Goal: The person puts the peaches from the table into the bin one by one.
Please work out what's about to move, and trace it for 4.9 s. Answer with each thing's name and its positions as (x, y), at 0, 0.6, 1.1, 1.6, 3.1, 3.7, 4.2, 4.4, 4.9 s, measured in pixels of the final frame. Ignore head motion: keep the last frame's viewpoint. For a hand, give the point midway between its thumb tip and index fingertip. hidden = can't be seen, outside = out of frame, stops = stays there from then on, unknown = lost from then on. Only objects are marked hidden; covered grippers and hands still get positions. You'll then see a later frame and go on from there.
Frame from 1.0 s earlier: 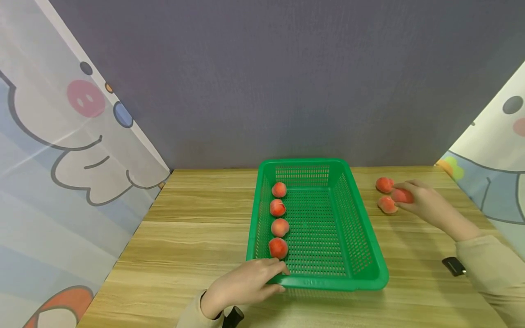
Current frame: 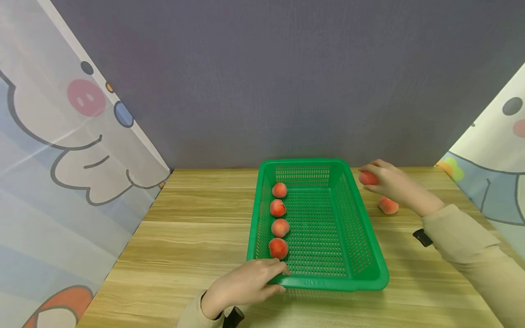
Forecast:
red-pink peach: (368, 179) (344, 173) (325, 173) (312, 176) (300, 189) stops
right hand: (367, 180) (343, 176) (322, 176) (310, 178) (298, 192) (298, 196) (298, 197) (298, 195) (298, 189)

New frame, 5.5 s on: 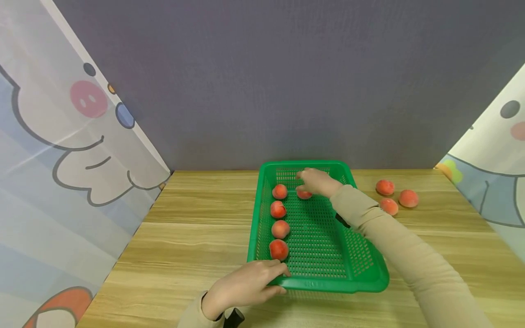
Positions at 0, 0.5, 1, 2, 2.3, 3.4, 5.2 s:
right hand: (297, 186) (304, 186) (316, 187) (363, 182) (374, 187) (388, 203) (387, 200)

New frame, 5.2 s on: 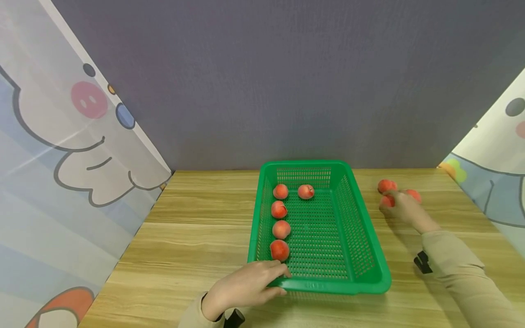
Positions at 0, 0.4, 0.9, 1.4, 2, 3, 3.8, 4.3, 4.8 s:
red-pink peach: (388, 202) (388, 196) (387, 187) (380, 179) (363, 170) (324, 170) (307, 183) (304, 189) (303, 195)
right hand: (389, 201) (390, 195) (388, 186) (382, 178) (365, 170) (325, 171) (306, 186) (301, 192) (302, 197)

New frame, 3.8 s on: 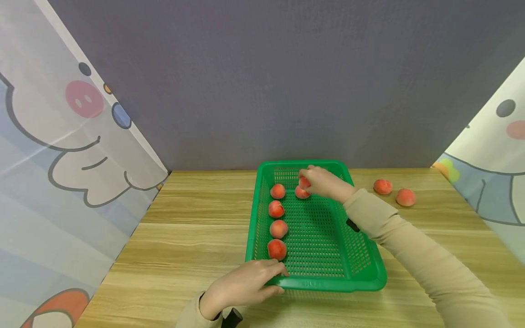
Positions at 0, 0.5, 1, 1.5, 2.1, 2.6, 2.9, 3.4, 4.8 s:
red-pink peach: (304, 182) (301, 189) (300, 194) (300, 200) (301, 203) (302, 205) (304, 206) stops
right hand: (303, 185) (299, 192) (299, 196) (300, 203) (299, 204) (299, 205) (302, 205) (302, 205) (313, 190)

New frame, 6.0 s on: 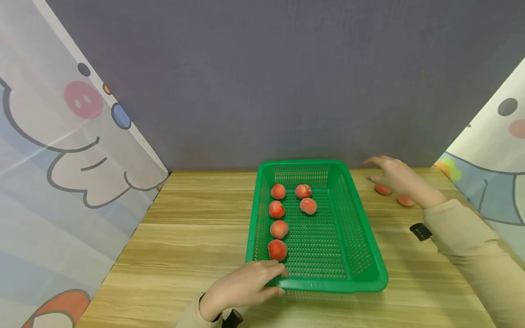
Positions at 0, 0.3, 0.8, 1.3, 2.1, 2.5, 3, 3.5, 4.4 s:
right hand: (370, 171) (381, 172) (395, 177) (402, 185) (409, 192) (409, 195) stops

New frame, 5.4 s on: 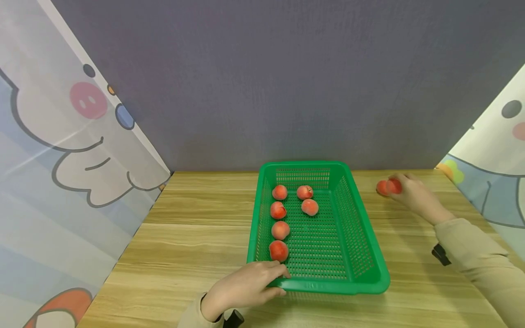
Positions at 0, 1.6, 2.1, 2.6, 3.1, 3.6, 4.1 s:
red-pink peach: (394, 187) (361, 176) (344, 179) (325, 185) (310, 197) (304, 208) (302, 214)
right hand: (397, 188) (362, 178) (344, 181) (325, 189) (309, 200) (306, 211) (307, 217)

